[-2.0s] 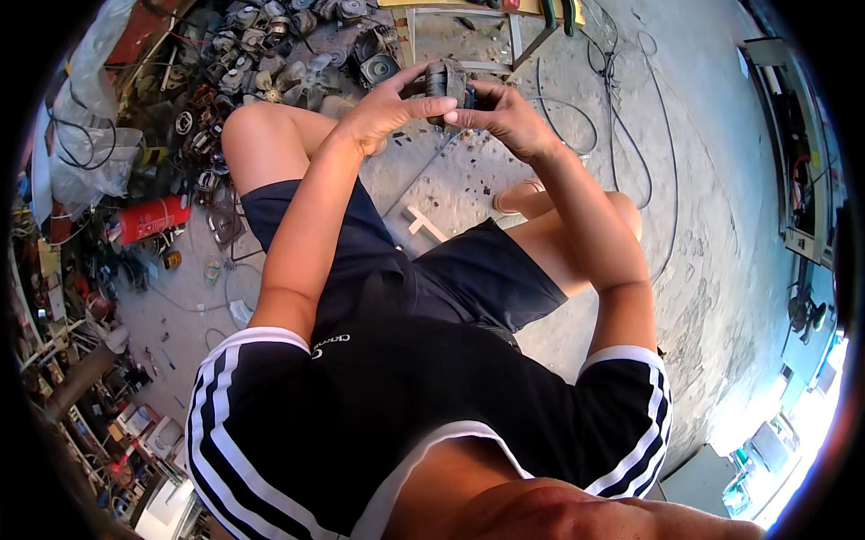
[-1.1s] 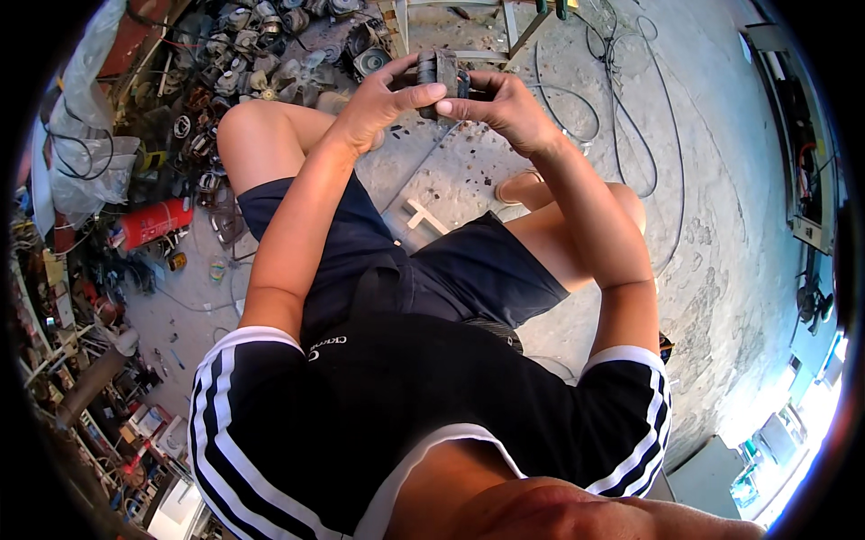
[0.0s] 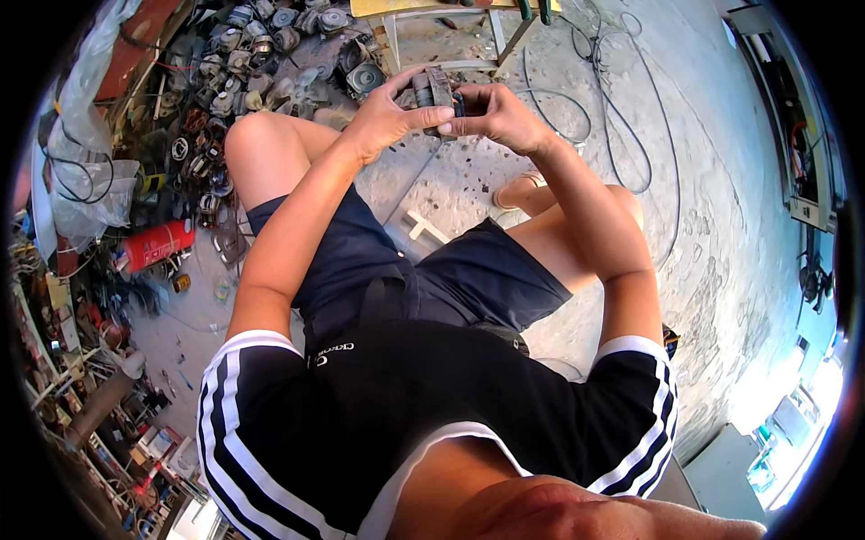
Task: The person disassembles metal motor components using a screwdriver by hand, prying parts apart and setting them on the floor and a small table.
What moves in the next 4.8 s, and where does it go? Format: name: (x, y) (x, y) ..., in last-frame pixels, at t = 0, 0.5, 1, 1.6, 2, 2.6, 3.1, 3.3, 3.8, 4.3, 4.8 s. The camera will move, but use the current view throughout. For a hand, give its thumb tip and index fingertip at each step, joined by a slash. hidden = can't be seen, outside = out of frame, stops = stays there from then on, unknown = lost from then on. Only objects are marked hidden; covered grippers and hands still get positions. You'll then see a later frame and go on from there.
gray metal motor end cover: (422, 92) (422, 69) (375, 28) (360, 25) (344, 19) (315, 9) (318, 8) (318, 9) outside outside outside
motor stator with copper windings: (442, 94) (442, 71) (394, 25) (374, 17) (356, 7) (338, 3) (344, 3) (344, 3) outside outside outside
long black-handled screwdriver: hidden outside outside outside outside (432, 28) (437, 29) (436, 31) (447, 27) (462, 46) (448, 44)
left hand: (449, 113)/(436, 73) (443, 96)/(443, 52) (393, 29)/(392, 8) (343, 1)/(378, 12) (320, 2)/(356, 4) outside outside outside outside outside outside
right hand: (444, 128)/(436, 111) (441, 113)/(436, 93) (397, 39)/(399, 24) outside outside (444, 36)/(429, 8) (449, 39)/(432, 9) (449, 40)/(429, 10) (459, 37)/(443, 7) (474, 58)/(463, 29) (462, 58)/(454, 31)

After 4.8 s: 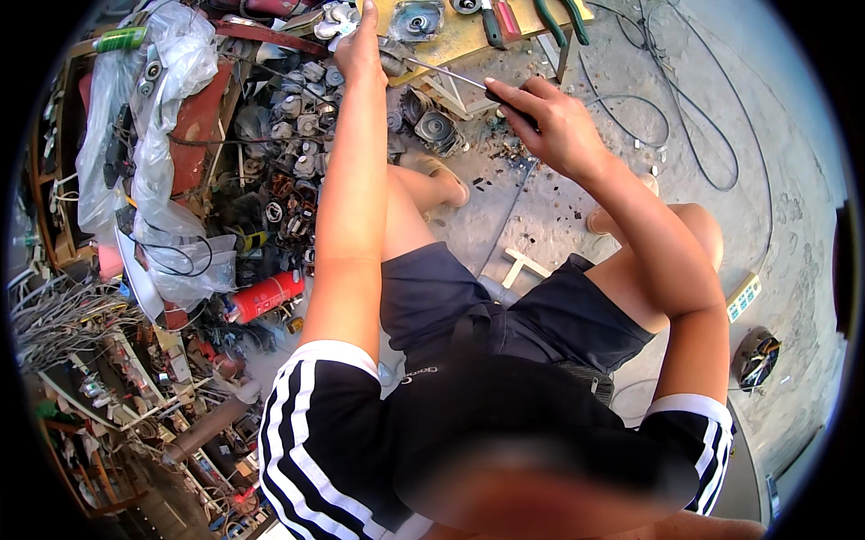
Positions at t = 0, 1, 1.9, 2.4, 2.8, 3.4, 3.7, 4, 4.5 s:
long black-handled screwdriver: (493, 93) (486, 98) (488, 101) (483, 93) (478, 98) (465, 92) (470, 86) (461, 102) (475, 92)
left hand: (368, 6)/(365, 21) (372, 9)/(362, 28) (370, 7)/(371, 27) (371, 8)/(364, 29) (375, 8)/(363, 28) (367, 7)/(362, 23) (344, 15)/(363, 24) (340, 17)/(361, 26) (347, 23)/(358, 38)
right hand: (509, 111)/(492, 84) (497, 114)/(485, 87) (502, 117)/(488, 89) (499, 110)/(481, 84) (491, 114)/(480, 91) (478, 107)/(463, 81) (478, 102)/(466, 75) (470, 115)/(451, 88) (475, 102)/(459, 79)

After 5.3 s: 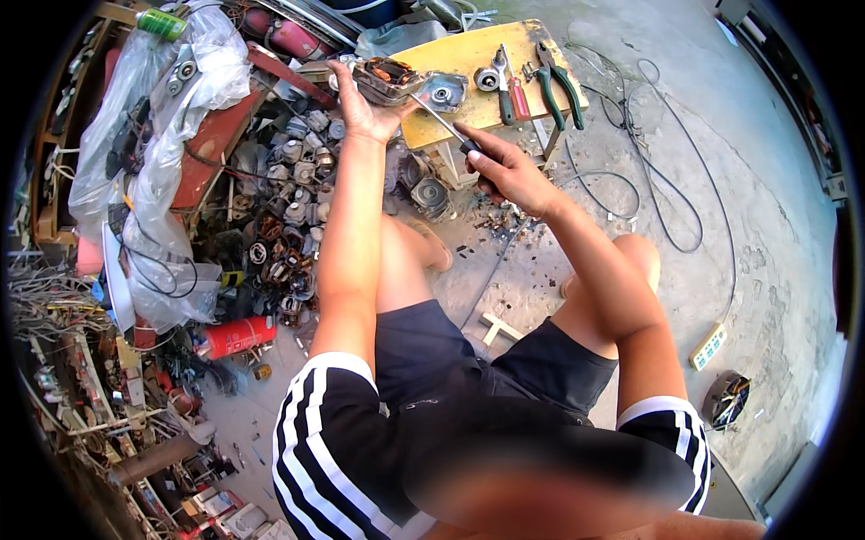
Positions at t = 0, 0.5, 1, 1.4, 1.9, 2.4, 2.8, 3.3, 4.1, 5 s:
gray metal motor end cover: (381, 90) (402, 80) (392, 75) (407, 70) (411, 74) (410, 77) (413, 74) (427, 77) (416, 81) (433, 65)
motor stator with copper windings: (388, 74) (406, 67) (395, 62) (410, 57) (414, 62) (414, 64) (416, 61) (432, 64) (419, 70) (451, 56)
long black-handled screwdriver: (465, 144) (466, 142) (453, 132) (471, 127) (473, 128) (470, 131) (480, 121) (478, 130) (463, 137) (490, 109)
left hand: (326, 67)/(383, 55) (340, 69)/(379, 53) (337, 67)/(380, 50) (350, 56)/(400, 38) (353, 55)/(407, 39) (355, 58)/(408, 45) (358, 55)/(417, 44) (379, 59)/(421, 46) (362, 64)/(402, 48) (464, 79)/(419, 43)
right hand: (471, 158)/(456, 130) (468, 159)/(464, 131) (459, 147)/(454, 117) (473, 143)/(468, 111) (477, 143)/(467, 110) (471, 144)/(466, 114) (479, 134)/(466, 104) (475, 137)/(474, 117) (461, 150)/(462, 122) (493, 120)/(478, 95)

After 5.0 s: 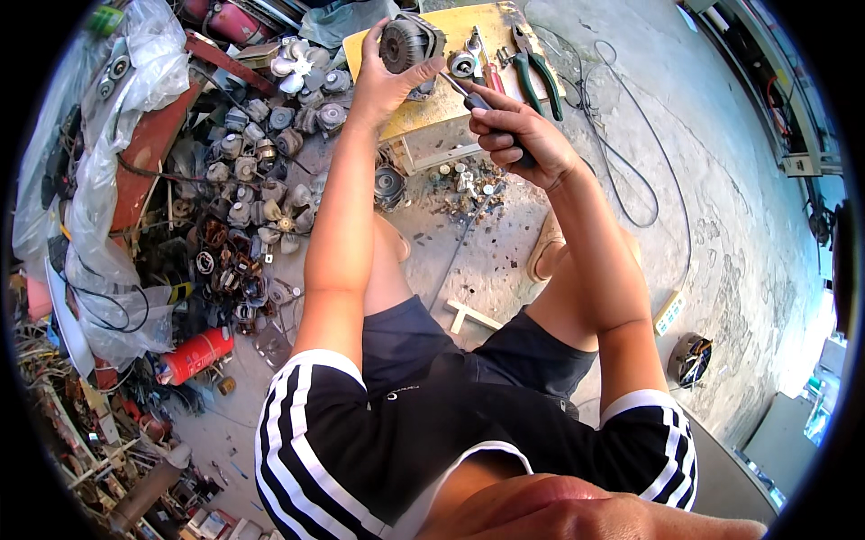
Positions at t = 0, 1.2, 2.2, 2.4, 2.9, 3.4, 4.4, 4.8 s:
gray metal motor end cover: (403, 47) (396, 64) (416, 62) (420, 64) (409, 51) (366, 49) (370, 58) (377, 54)
motor stator with copper windings: (424, 38) (410, 49) (427, 44) (432, 45) (427, 37) (375, 31) (375, 40) (381, 36)
long black-handled screwdriver: (473, 100) (477, 101) (495, 82) (504, 83) (498, 73) (496, 39) (477, 107) (466, 108)
left hand: (442, 65)/(386, 22) (440, 81)/(386, 34) (454, 84)/(404, 33) (458, 88)/(411, 33) (443, 62)/(406, 25) (360, 30)/(374, 24) (335, 37)/(396, 37) (348, 39)/(389, 28)
right hand: (480, 113)/(457, 83) (490, 121)/(463, 90) (525, 105)/(485, 80) (535, 101)/(490, 79) (505, 84)/(475, 61) (506, 57)/(476, 32) (491, 125)/(460, 87) (474, 127)/(456, 94)

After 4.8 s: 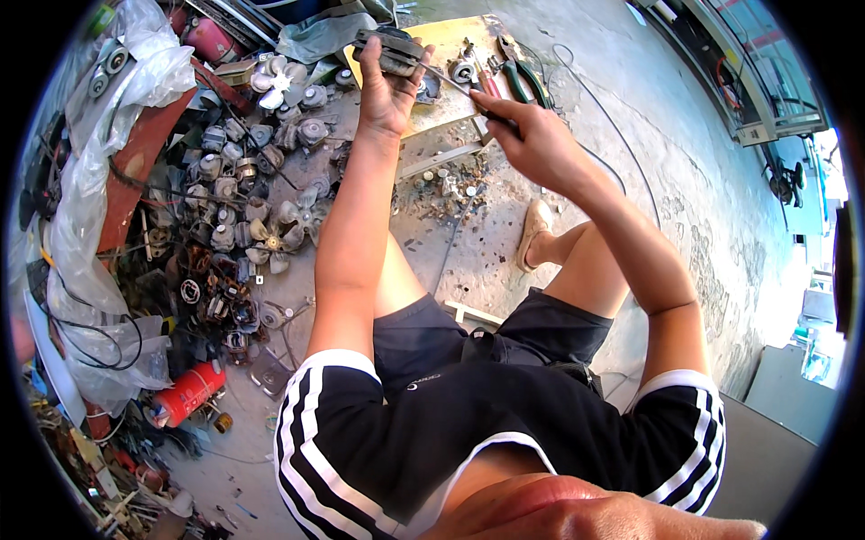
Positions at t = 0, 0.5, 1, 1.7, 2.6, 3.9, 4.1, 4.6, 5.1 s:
gray metal motor end cover: (391, 59) (390, 52) (407, 68) (324, 85) (163, 168) (427, 82) (471, 87) (490, 86) (478, 64)
motor stator with copper windings: (395, 43) (395, 29) (418, 45) (404, 34) (268, 249) hidden hidden hidden hidden
long black-handled screwdriver: (484, 107) (479, 109) (477, 43) (452, 45) (259, 224) (522, 87) (535, 88) (541, 87) (521, 63)
left hand: (370, 43)/(397, 37) (375, 35)/(388, 28) (402, 45)/(417, 45) (296, 87)/(341, 41) (139, 199)/(158, 130) (391, 57)/(459, 63) (440, 54)/(495, 72) (462, 54)/(504, 76) (455, 37)/(485, 52)
right hand: (492, 123)/(473, 95) (485, 122)/(472, 91) (457, 64)/(477, 58) (439, 44)/(440, 54) (258, 237)/(262, 227) (508, 84)/(501, 90) (520, 86)/(511, 89) (523, 91)/(516, 88) (498, 67)/(497, 65)

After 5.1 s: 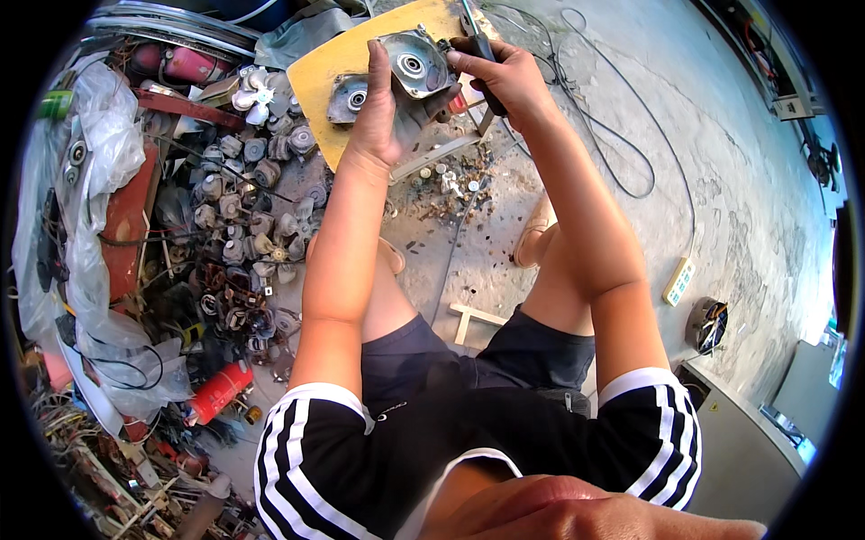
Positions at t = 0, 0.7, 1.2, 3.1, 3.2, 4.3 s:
gray metal motor end cover: (415, 65) (426, 66) (424, 70) (466, 154) (477, 161) (381, 88)
long black-handled screwdriver: (481, 47) (459, 49) (452, 53) (545, 98) (551, 102) (512, 62)
left hand: (367, 44)/(429, 44) (401, 50)/(433, 47) (417, 50)/(436, 45) (482, 172)/(482, 136) (493, 188)/(482, 138) (319, 59)/(400, 45)
right hand: (448, 59)/(454, 54) (444, 61)/(451, 42) (446, 64)/(457, 48) (521, 49)/(520, 48) (527, 53)/(527, 55) (511, 60)/(500, 47)

